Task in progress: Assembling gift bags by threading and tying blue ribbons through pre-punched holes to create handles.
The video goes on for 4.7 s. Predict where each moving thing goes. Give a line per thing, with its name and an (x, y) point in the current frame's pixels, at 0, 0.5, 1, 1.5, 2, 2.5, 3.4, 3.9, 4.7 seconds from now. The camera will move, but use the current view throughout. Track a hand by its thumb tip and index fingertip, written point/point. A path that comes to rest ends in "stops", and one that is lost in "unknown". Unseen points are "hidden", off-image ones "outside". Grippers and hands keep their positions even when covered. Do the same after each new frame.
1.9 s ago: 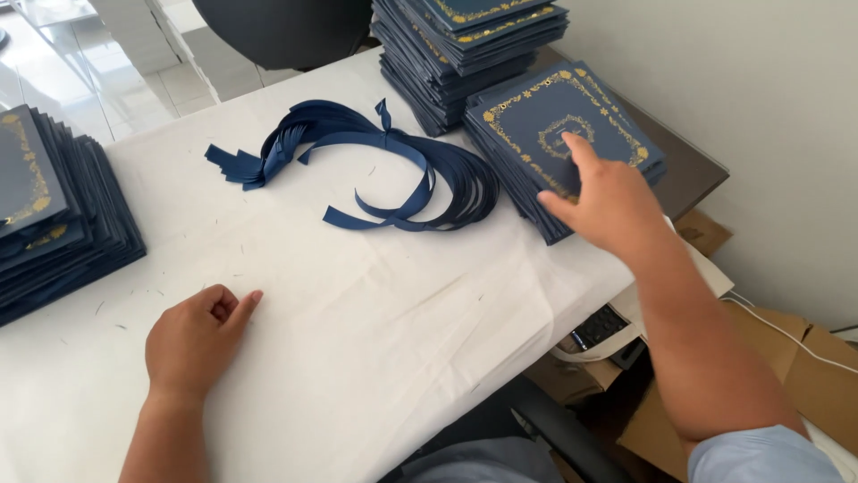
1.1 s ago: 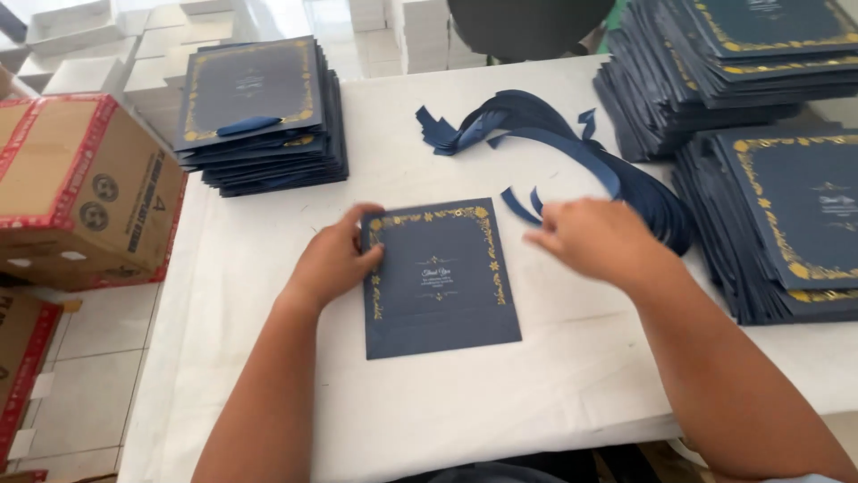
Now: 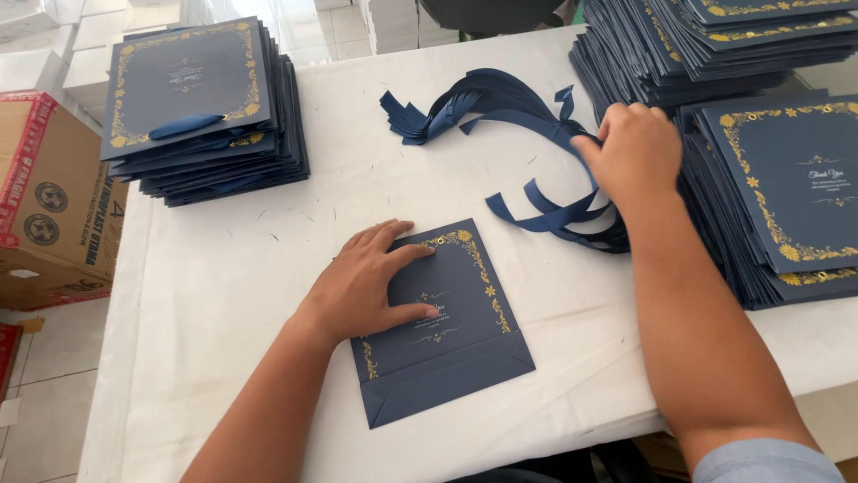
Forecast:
blue satin ribbon: (579, 142) (583, 136) (446, 236) (478, 182) (481, 201) (489, 188) (474, 182) (475, 182) (472, 174)
left hand: (438, 316)/(430, 254) (436, 311)/(430, 249) (455, 289)/(426, 207) (376, 221)/(364, 252) (416, 251)/(404, 261) (429, 250)/(427, 242) (413, 236)/(407, 218) (416, 234)/(416, 250) (421, 249)/(418, 240)
right hand: (582, 141)/(606, 140) (621, 132)/(621, 146) (448, 262)/(433, 253) (588, 130)/(588, 133) (482, 202)/(480, 184) (452, 234)/(450, 252) (441, 226)/(430, 228) (423, 245)/(422, 233) (426, 240)/(427, 241)

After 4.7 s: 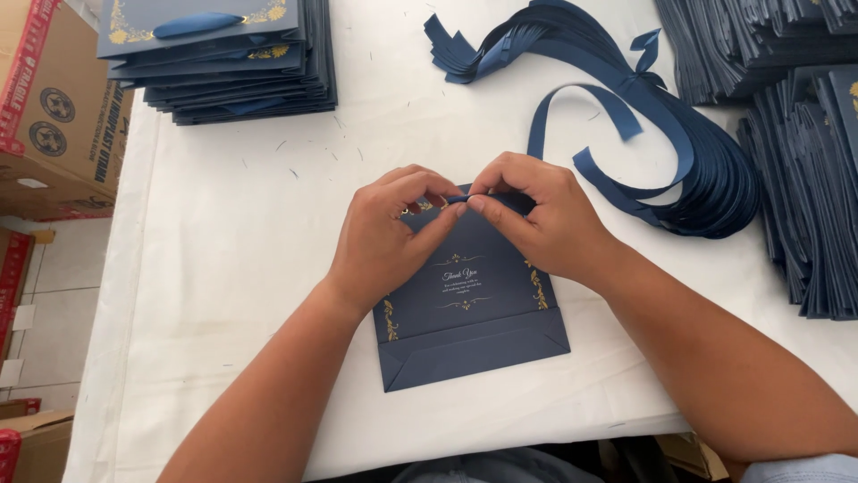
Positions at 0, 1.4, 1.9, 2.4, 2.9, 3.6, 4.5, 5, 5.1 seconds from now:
navy gift bag with gold floral border: (466, 293) (466, 293) (466, 293) (466, 293) (466, 293) (466, 293) (466, 293) (463, 320) (460, 322)
left hand: (464, 207)/(461, 196) (464, 204)/(461, 204) (458, 197)/(454, 197) (458, 194)/(458, 191) (468, 204)/(464, 198) (452, 206)/(458, 195) (466, 205)/(461, 194) (452, 249)/(436, 220) (436, 229)/(434, 221)
right hand: (472, 197)/(470, 199) (473, 204)/(472, 198) (477, 198)/(469, 205) (472, 200)/(471, 201) (472, 199)/(473, 204) (471, 212)/(466, 204) (473, 192)/(474, 195) (468, 212)/(477, 213) (462, 213)/(471, 216)

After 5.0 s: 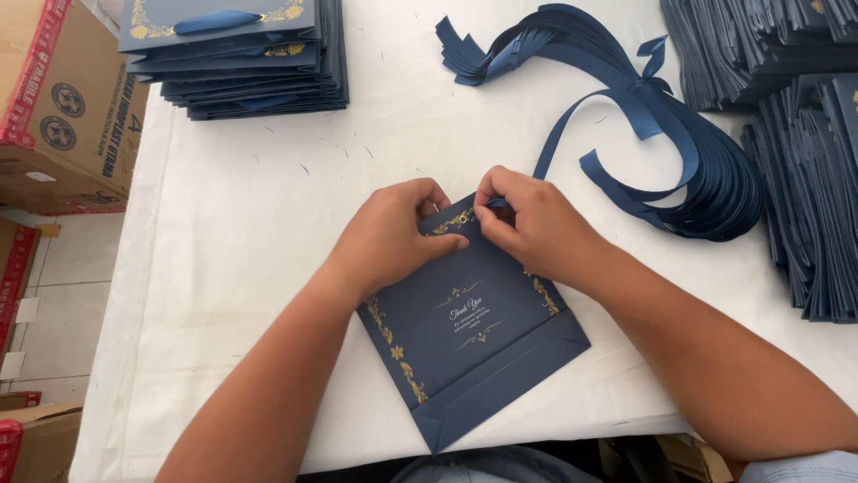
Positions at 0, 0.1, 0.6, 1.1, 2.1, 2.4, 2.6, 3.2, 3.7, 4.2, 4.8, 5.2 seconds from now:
navy gift bag with gold floral border: (469, 317) (466, 318) (469, 320) (474, 321) (480, 328) (475, 328) (475, 331) (475, 328) (473, 328) (539, 301) (538, 310) (538, 310)
blue satin ribbon: (555, 137) (548, 140) (547, 142) (548, 143) (550, 154) (492, 234) (491, 237) (469, 213) (410, 192) (425, 186) (489, 199) (508, 201)
left hand: (460, 246)/(444, 217) (445, 226)/(443, 219) (439, 233)/(445, 225) (453, 233)/(448, 218) (445, 223)/(457, 201) (363, 166)/(366, 150) (359, 157)/(352, 115) (477, 229)/(470, 193) (363, 119)/(403, 120) (318, 95)/(353, 85) (475, 187)/(486, 157) (471, 182)/(458, 154)
right hand: (477, 210)/(485, 211) (471, 211)/(479, 214) (462, 219)/(468, 217) (460, 221)/(468, 219) (456, 262)/(467, 208) (456, 264)/(460, 211) (459, 258)/(466, 183) (479, 197)/(477, 196) (462, 225)/(472, 209) (555, 222)/(541, 186) (483, 202)/(490, 163) (473, 211)/(497, 142)

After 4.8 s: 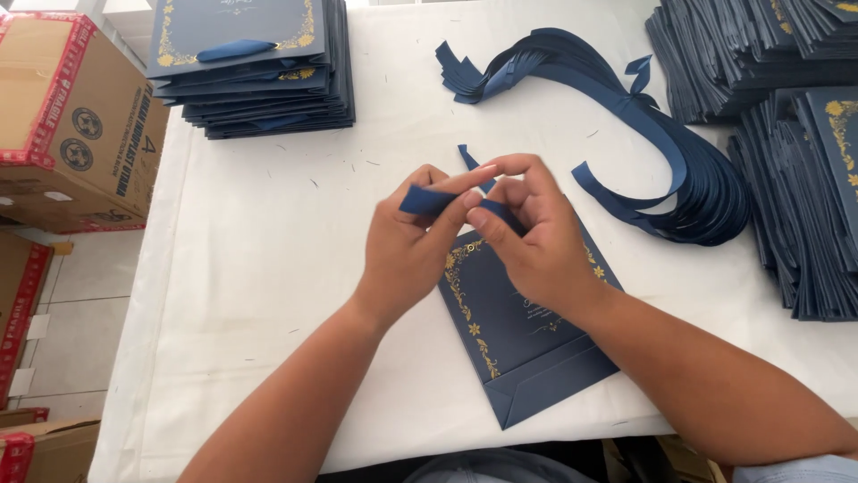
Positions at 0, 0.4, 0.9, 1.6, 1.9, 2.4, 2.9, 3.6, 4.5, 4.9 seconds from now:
blue satin ribbon: (485, 205) (503, 207) (502, 217) (515, 210) (512, 210) (513, 213) (512, 212) (515, 208) (518, 199) (510, 191)
left hand: (472, 194)/(482, 167) (469, 190)/(456, 165) (475, 198)/(471, 193) (465, 207)/(467, 196) (473, 213)/(474, 204) (466, 208)/(469, 200) (460, 213)/(464, 203) (470, 211)/(469, 192) (463, 268)/(461, 248) (450, 251)/(447, 247)
right hand: (480, 208)/(486, 172) (471, 217)/(492, 153) (473, 219)/(482, 198) (485, 202)/(483, 204) (483, 204)/(479, 204) (483, 206)/(481, 204) (478, 206)/(480, 202) (481, 199)/(482, 203) (481, 244)/(486, 245) (465, 248)/(476, 250)

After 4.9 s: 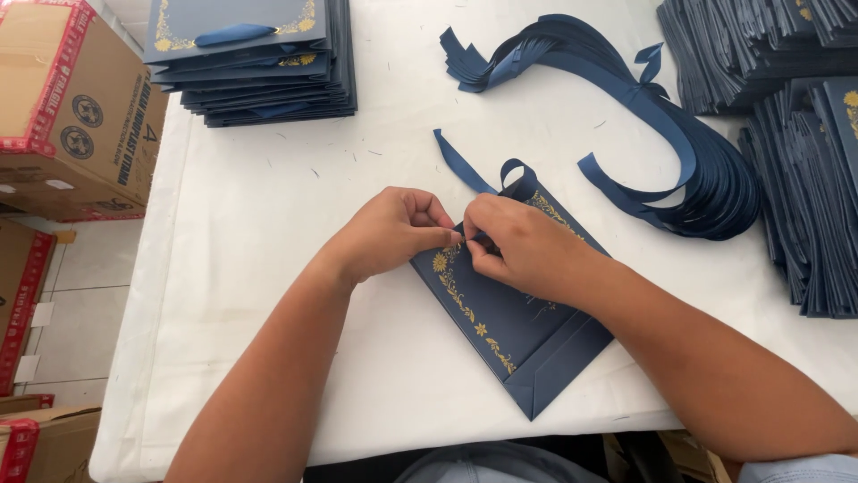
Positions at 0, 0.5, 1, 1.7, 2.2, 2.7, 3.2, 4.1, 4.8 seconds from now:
navy gift bag with gold floral border: (526, 298) (521, 291) (525, 276) (534, 295) (534, 305) (494, 355) (488, 346) (490, 336) (480, 322)
blue satin ribbon: (515, 182) (511, 180) (511, 165) (456, 246) (480, 228) (475, 259) (464, 261) (462, 251) (458, 236)
left hand: (453, 243)/(450, 239) (452, 235)/(447, 233) (444, 240)/(459, 226) (359, 173)/(367, 157) (436, 219)/(397, 243) (413, 221)/(405, 224) (412, 180)/(406, 184) (409, 209)/(401, 220) (400, 142)/(404, 120)
right hand: (468, 241)/(479, 242) (462, 238)/(472, 238) (461, 233)/(473, 236) (441, 289)/(461, 235) (518, 193)/(516, 188) (486, 213)/(494, 217) (495, 155)/(493, 169) (484, 184)/(488, 186) (482, 186)/(481, 140)

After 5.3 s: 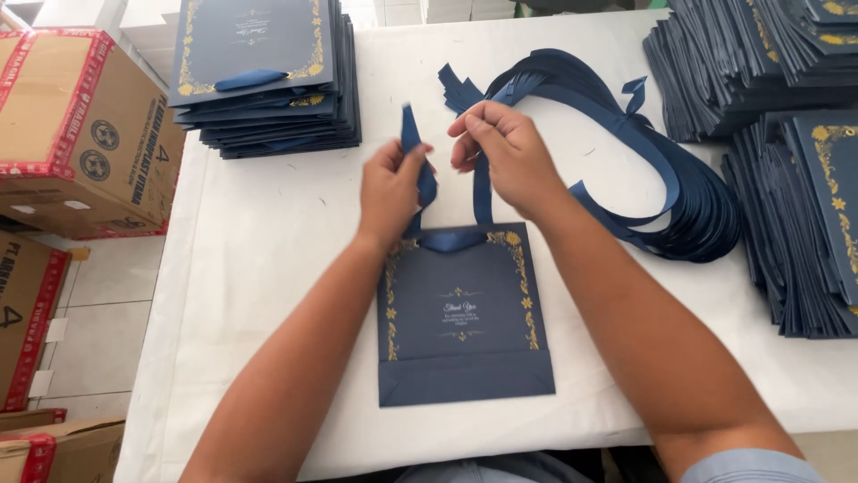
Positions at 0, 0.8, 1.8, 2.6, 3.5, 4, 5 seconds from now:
navy gift bag with gold floral border: (463, 315) (493, 342) (489, 340) (477, 339) stops
blue satin ribbon: (450, 240) (455, 202) (445, 212) (441, 206) (431, 203) (437, 203) (430, 195)
left hand: (423, 147)/(430, 152) (415, 165)/(416, 154) (403, 157)/(417, 169) (403, 159)/(405, 157) (412, 158)/(414, 159) (401, 153)/(403, 157) (397, 144)/(403, 161)
right hand: (469, 116)/(449, 133) (426, 164)/(429, 137) (433, 154)/(438, 145) (420, 158)/(416, 165) (417, 159)/(416, 159) (419, 160)/(422, 171) (418, 182)/(427, 169)

